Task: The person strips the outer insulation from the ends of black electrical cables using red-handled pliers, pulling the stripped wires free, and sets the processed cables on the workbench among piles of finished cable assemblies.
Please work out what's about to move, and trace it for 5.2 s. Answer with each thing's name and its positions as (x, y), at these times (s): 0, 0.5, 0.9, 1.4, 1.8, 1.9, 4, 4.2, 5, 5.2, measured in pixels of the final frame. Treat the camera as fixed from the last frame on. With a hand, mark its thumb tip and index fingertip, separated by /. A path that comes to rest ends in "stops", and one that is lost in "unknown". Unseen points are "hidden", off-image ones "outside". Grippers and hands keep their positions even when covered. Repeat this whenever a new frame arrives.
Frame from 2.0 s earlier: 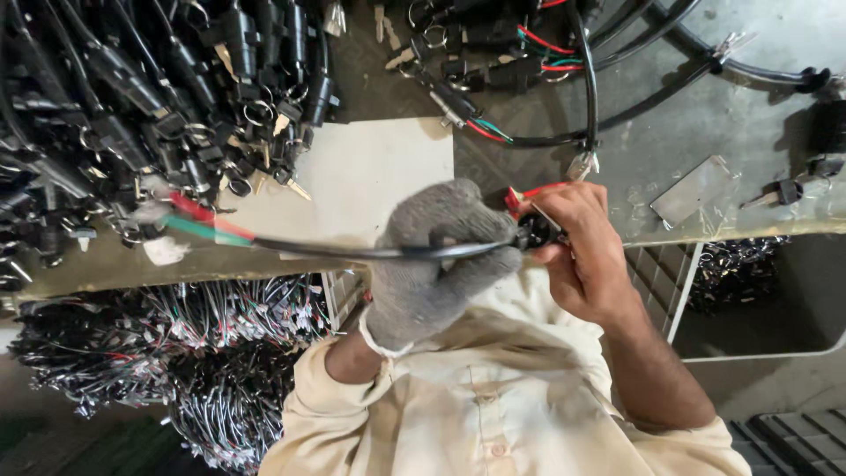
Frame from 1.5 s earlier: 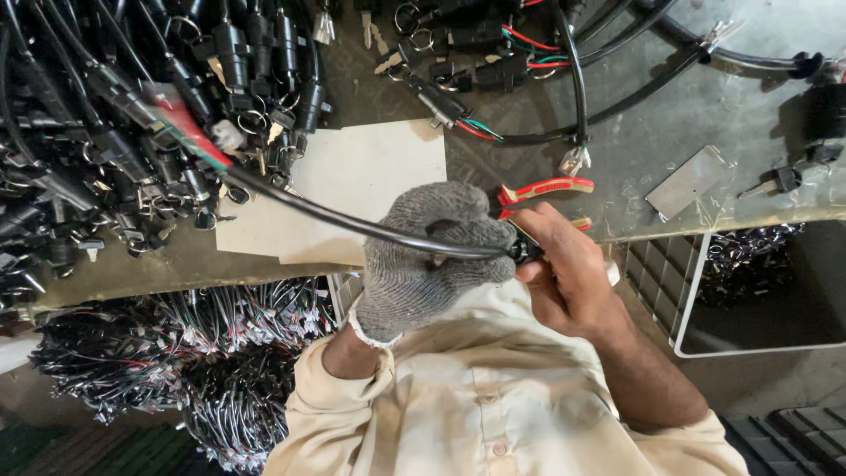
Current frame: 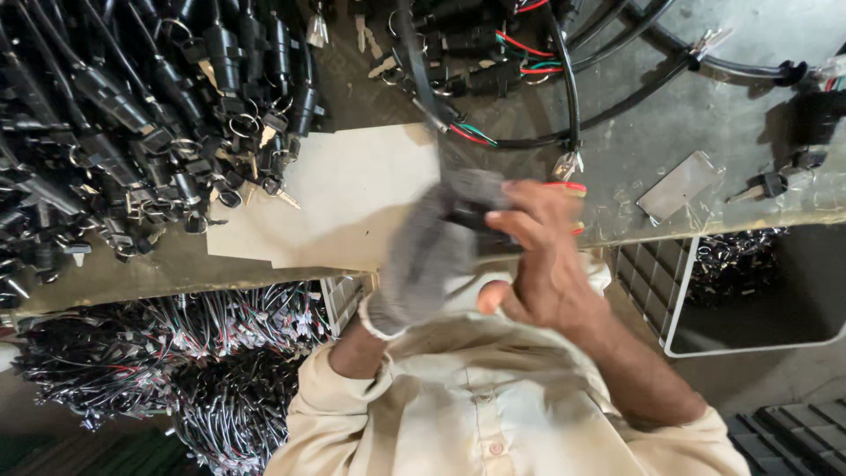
red-handled pliers: (571, 193) (595, 198) (503, 238) (501, 237) (517, 242) (517, 242) (531, 202) stops
black cable with key switch: (436, 132) (530, 138) (564, 204) (522, 152) (529, 155) (537, 155) hidden hidden hidden hidden
black cable with key switch: hidden hidden hidden hidden hidden hidden hidden hidden (488, 219) (630, 186)
left hand: (458, 230)/(470, 184) (461, 247)/(479, 217) (453, 270)/(471, 212) (483, 280)/(457, 210) (468, 263)/(457, 212) (461, 259)/(458, 210) (454, 209)/(440, 147) (450, 195)/(404, 134) (417, 288)/(431, 272) (485, 246)/(502, 229)
right hand: (488, 279)/(513, 208) (552, 208)/(550, 177) (484, 228)/(511, 210) (503, 246)/(495, 211) (514, 242)/(524, 216) (512, 244)/(525, 218) unknown

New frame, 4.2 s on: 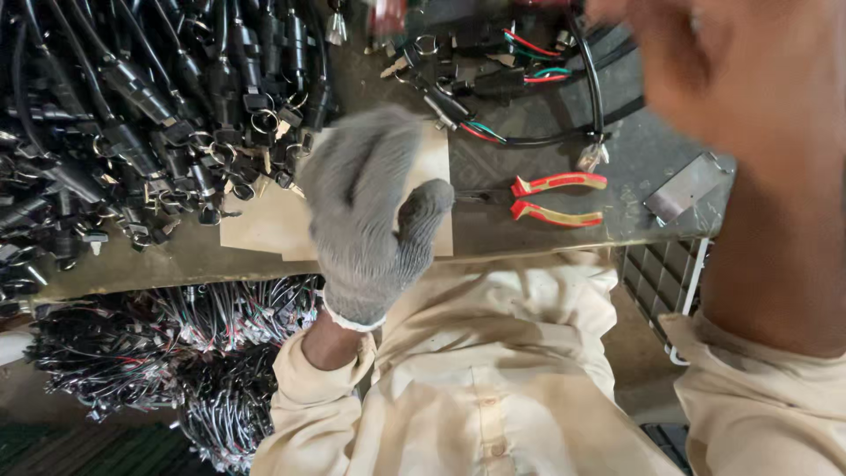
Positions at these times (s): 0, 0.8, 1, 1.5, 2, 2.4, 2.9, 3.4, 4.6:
black cable with key switch: hidden (494, 210) (639, 178) (472, 291) (642, 358) (487, 277) (409, 243) (382, 223) (440, 148)
left hand: (456, 184)/(411, 121) (420, 277)/(435, 261) (490, 238)/(507, 223) (393, 278)/(420, 242) (592, 373)/(602, 359) (506, 263)/(529, 258) (487, 246)/(481, 214) (506, 260)/(489, 211) (508, 267)/(515, 239)

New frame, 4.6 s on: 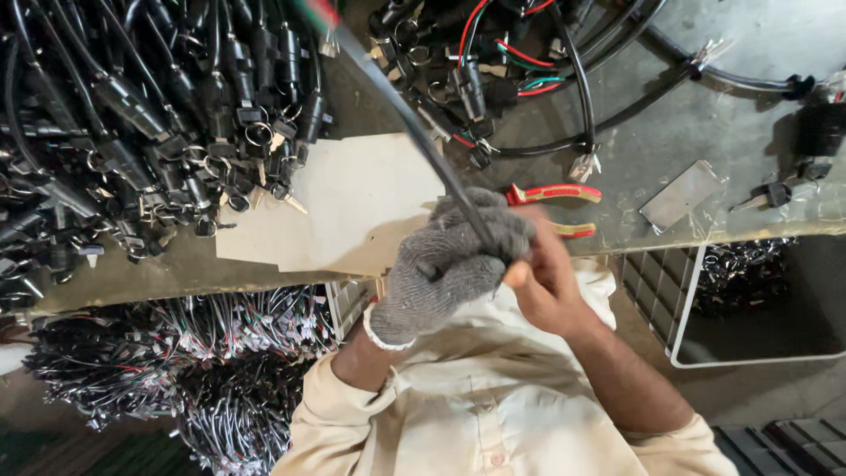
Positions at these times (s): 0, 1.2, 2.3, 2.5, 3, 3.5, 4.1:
red-handled pliers: (531, 201) (525, 241) (518, 261) (532, 266) (504, 208) (519, 199) (519, 199)
black cable with key switch: (436, 159) (584, 195) (561, 170) (557, 241) (429, 187) hidden hidden
black cable with key switch: (467, 69) (467, 69) (467, 69) (467, 69) (467, 69) (534, 116) (638, 189)
left hand: (504, 279)/(512, 251) (482, 314)/(486, 242) (472, 271)/(457, 211) (485, 310)/(486, 228) (421, 234)/(383, 165) (422, 181)/(366, 101) (495, 241)/(498, 210)
right hand: (506, 277)/(492, 231) (482, 234)/(533, 225) (496, 262)/(517, 231) (502, 258)/(517, 226) (499, 229)/(520, 183) unknown

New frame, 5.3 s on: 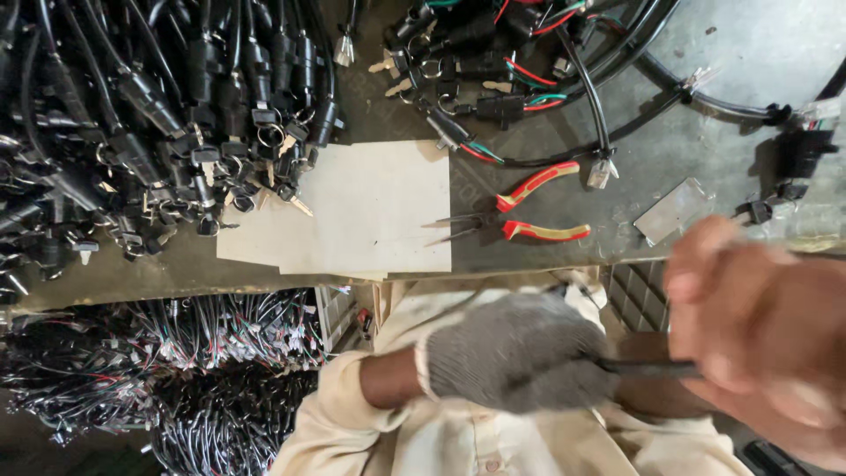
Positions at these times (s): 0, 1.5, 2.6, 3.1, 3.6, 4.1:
red-handled pliers: (518, 214) (518, 214) (518, 214) (540, 205) (528, 255) (525, 256)
black cable with key switch: (648, 369) (478, 163) (521, 154) (551, 151) (614, 240) (561, 178)
left hand: (594, 390)/(588, 373) (509, 252)/(498, 221) (504, 259)/(511, 222) (474, 255)/(490, 224) (482, 289)/(489, 233) (495, 290)/(477, 214)
right hand: outside/(822, 264) (525, 255)/(521, 222) (518, 274)/(527, 222) (528, 234)/(552, 193) (497, 249)/(531, 233) (513, 256)/(517, 228)

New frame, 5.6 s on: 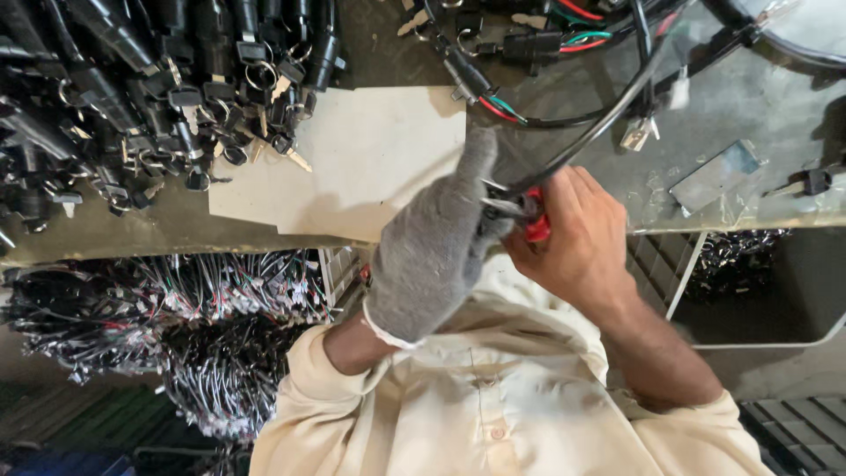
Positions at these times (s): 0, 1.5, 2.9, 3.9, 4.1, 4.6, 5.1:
red-handled pliers: (531, 213) (552, 168) stops
black cable with key switch: (584, 41) (715, 164) (607, 323) (354, 236) (368, 217) (513, 115) (445, 186)
left hand: (496, 223)/(483, 159) (481, 240)/(494, 215) (565, 329)/(570, 316) (505, 249)/(488, 213) (514, 251)/(505, 213) (528, 229)/(513, 172) (514, 309)/(536, 269)
right hand: (511, 227)/(529, 183) (636, 232)/(557, 255) outside/(770, 367) (526, 251)/(524, 192) (515, 245)/(522, 190) (532, 231)/(515, 216) (531, 297)/(485, 257)

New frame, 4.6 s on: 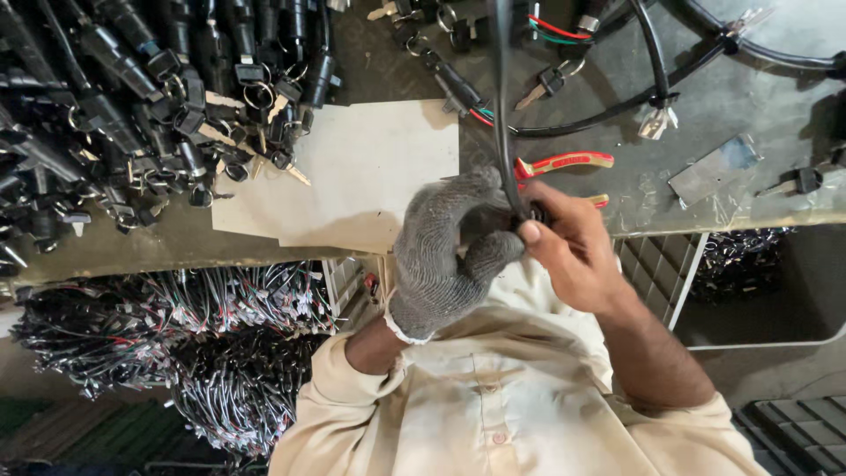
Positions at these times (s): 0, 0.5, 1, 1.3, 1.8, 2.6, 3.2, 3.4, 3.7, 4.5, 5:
red-handled pliers: (537, 175) (537, 175) (537, 175) (531, 188) (538, 220) (533, 234) (532, 251) (540, 253) (536, 257) (530, 225) (530, 225)
black cable with key switch: (502, 126) (439, 197) (484, 95) (493, 102) (635, 205) (585, 142) (582, 142) (596, 245) (608, 261) (431, 82) outside
black cable with key switch: (549, 131) (549, 131) (549, 131) (549, 131) (549, 131) (549, 131) (549, 131) (549, 131) (549, 131) (538, 129) (533, 206)
left hand: (521, 235)/(503, 181) (510, 315)/(530, 275) (489, 211)/(500, 174) (443, 200)/(460, 187) (508, 289)/(527, 237) (497, 264)/(470, 197) (491, 266)/(480, 205) (497, 308)/(506, 227) (498, 313)/(510, 235) (450, 153)/(458, 77) (474, 301)/(479, 278)
right hand: (528, 237)/(511, 223) (528, 303)/(483, 264) (525, 249)/(545, 181) (506, 214)/(542, 160) (522, 217)/(531, 184) (514, 241)/(524, 212) (501, 247)/(525, 222) (503, 245)/(523, 220) (487, 249)/(518, 226) (517, 147)/(517, 122) (579, 231)/(535, 193)

